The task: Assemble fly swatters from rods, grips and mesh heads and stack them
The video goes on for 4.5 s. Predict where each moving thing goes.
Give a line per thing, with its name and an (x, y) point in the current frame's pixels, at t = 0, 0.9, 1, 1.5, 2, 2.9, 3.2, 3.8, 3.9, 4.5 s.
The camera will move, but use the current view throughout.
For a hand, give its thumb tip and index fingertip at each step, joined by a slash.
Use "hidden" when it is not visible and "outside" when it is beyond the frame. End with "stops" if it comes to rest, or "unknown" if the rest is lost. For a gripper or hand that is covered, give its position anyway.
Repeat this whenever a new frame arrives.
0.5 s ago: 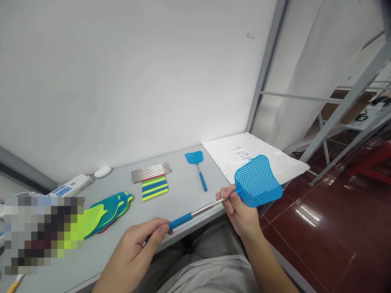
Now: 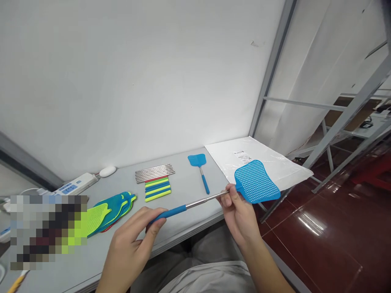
blue fly swatter: (211, 198) (192, 204) (187, 206) (184, 213) (224, 212) (229, 209) (218, 208) (206, 210) (208, 206) (220, 209)
left hand: (162, 224)/(166, 215) (95, 230)/(97, 221) (97, 231)/(112, 215) (138, 217)/(155, 221) (182, 215)/(199, 219) (168, 223)/(161, 255) (135, 227)/(129, 261) (86, 231)/(84, 269) (96, 227)/(98, 260) (121, 237)/(153, 239)
right hand: (232, 187)/(228, 188) (240, 186)/(231, 192) (233, 191)/(223, 197) (232, 193)/(224, 198) (206, 213)/(202, 217) (226, 208)/(220, 211) (247, 195)/(241, 198) (287, 177)/(280, 182) (282, 176)/(276, 180) (239, 194)/(230, 200)

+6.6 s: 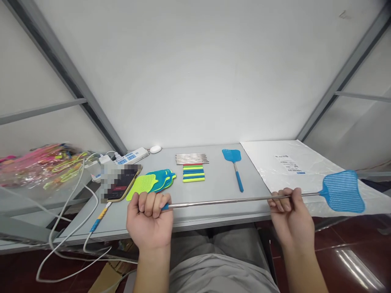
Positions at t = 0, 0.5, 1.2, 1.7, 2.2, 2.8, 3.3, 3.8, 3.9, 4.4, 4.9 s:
blue fly swatter: (247, 199) (235, 205) (227, 200) (228, 198) (238, 188) (220, 169) (224, 174) (226, 173) (226, 173) (226, 171) (226, 167)
left hand: (137, 193)/(138, 211) (151, 196)/(152, 215) (154, 195)/(155, 212) (185, 193)/(190, 203) (232, 200)/(231, 208) (224, 167)/(224, 176) (228, 168)/(225, 178) (228, 168)/(226, 177) (229, 168)/(225, 178) (229, 172)/(227, 171) (228, 182)/(228, 178)
right hand: (298, 188)/(289, 194) (252, 200)/(238, 198) (275, 201)/(267, 203) (252, 197)/(251, 202) (253, 176)/(251, 171) (237, 179)/(239, 172) (238, 178)/(238, 170) (236, 177)/(235, 172) (236, 177)/(235, 172) (236, 177)/(232, 175) (233, 174)/(230, 178)

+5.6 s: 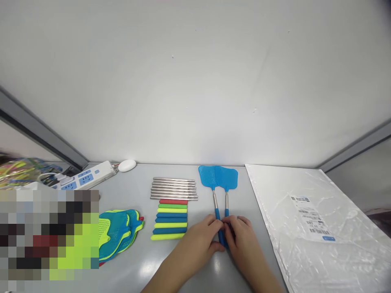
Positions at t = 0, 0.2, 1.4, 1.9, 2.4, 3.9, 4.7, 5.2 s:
neon yellow handle grip: (168, 237) (168, 237) (168, 237) (168, 237) (164, 248) outside outside hidden
telescopic metal rod: hidden hidden hidden hidden (173, 183) outside outside hidden
left hand: (221, 247)/(226, 233) (222, 249)/(226, 234) (213, 251)/(220, 242) (160, 247)/(170, 240) (147, 267)/(154, 258) outside unknown
right hand: (227, 225)/(221, 228) (227, 225)/(221, 228) (223, 223)/(219, 223) (211, 225)/(211, 225) (171, 181)/(172, 183) unknown

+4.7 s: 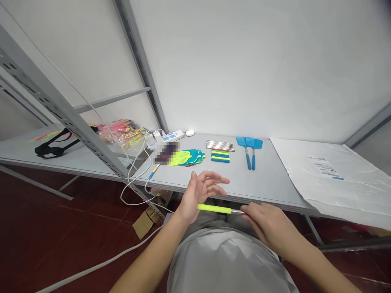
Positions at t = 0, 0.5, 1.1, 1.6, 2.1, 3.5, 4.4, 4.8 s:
neon yellow handle grip: (214, 209) (210, 209) (165, 186) (177, 188) (227, 170) hidden hidden hidden
telescopic metal rod: (238, 212) (223, 208) (160, 169) (170, 173) (221, 154) (253, 194) (248, 191) (253, 190)
neon yellow mesh head: (180, 158) (180, 158) (173, 162) (182, 155) (259, 158) (292, 171) (274, 171) (274, 175)
left hand: (195, 169)/(220, 178) (226, 212)/(223, 212) (164, 172)/(173, 178) (173, 177)/(184, 184) (224, 158)/(230, 166) (248, 199)/(254, 205) (252, 194)/(249, 206) (252, 192)/(254, 204)
right hand: (244, 217)/(240, 214) (227, 208)/(229, 213) (171, 170)/(171, 155) (181, 159)/(174, 158) (265, 154)/(264, 156) (284, 175)/(283, 185) (253, 185)/(248, 186) (250, 186)/(251, 200)

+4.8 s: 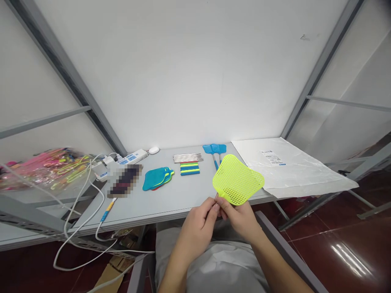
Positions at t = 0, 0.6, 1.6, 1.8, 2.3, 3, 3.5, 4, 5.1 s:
neon yellow handle grip: hidden hidden hidden hidden (162, 230) (149, 213) (159, 206) hidden (99, 210)
telescopic metal rod: (221, 202) (226, 199) (233, 199) (237, 200) (240, 197) (250, 184) (264, 196) (244, 193) (234, 193)
neon yellow mesh head: (237, 180) (265, 159) (272, 164) (279, 163) (309, 165) (346, 154) (350, 187) (353, 172) (342, 177)
left hand: (220, 205)/(225, 216) (221, 210)/(227, 213) (221, 214)/(214, 228) (225, 214)/(222, 227) (211, 212)/(204, 224) (188, 204)/(189, 206) (196, 199)/(196, 207) (149, 201)/(155, 212) (203, 222)/(208, 217)
right hand: (218, 200)/(221, 213) (236, 185)/(232, 190) (253, 183)/(255, 197) (225, 204)/(226, 212) (256, 187)/(247, 194) (267, 170)/(262, 174) (236, 189)/(229, 202) (259, 176)/(254, 194) (296, 171)/(289, 187)

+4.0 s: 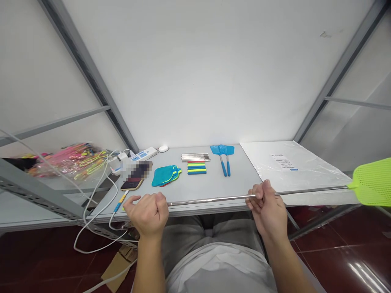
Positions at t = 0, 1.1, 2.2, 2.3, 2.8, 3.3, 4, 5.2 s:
neon yellow handle grip: hidden (114, 201) (86, 212) (86, 208) (99, 201) (148, 213) (168, 207) (141, 202)
telescopic metal rod: (250, 196) (240, 195) (227, 198) (222, 196) (211, 192) (252, 191) (272, 187) (232, 194)
neon yellow mesh head: (375, 182) (363, 187) (357, 177) (354, 176) (326, 177) (356, 166) (372, 165) (326, 182)
left hand: (158, 197)/(163, 207) (208, 221)/(213, 216) (161, 194)/(172, 212) (153, 193)/(163, 211) (159, 187)/(170, 198) (206, 194)/(215, 207) (170, 199)/(185, 208) (137, 196)/(153, 201)
right hand: (267, 179)/(261, 198) (309, 177)/(300, 193) (278, 176)/(274, 191) (288, 174)/(284, 189) (283, 173)/(280, 185) (240, 185)/(232, 195) (257, 181)/(244, 181) (289, 174)/(277, 179)

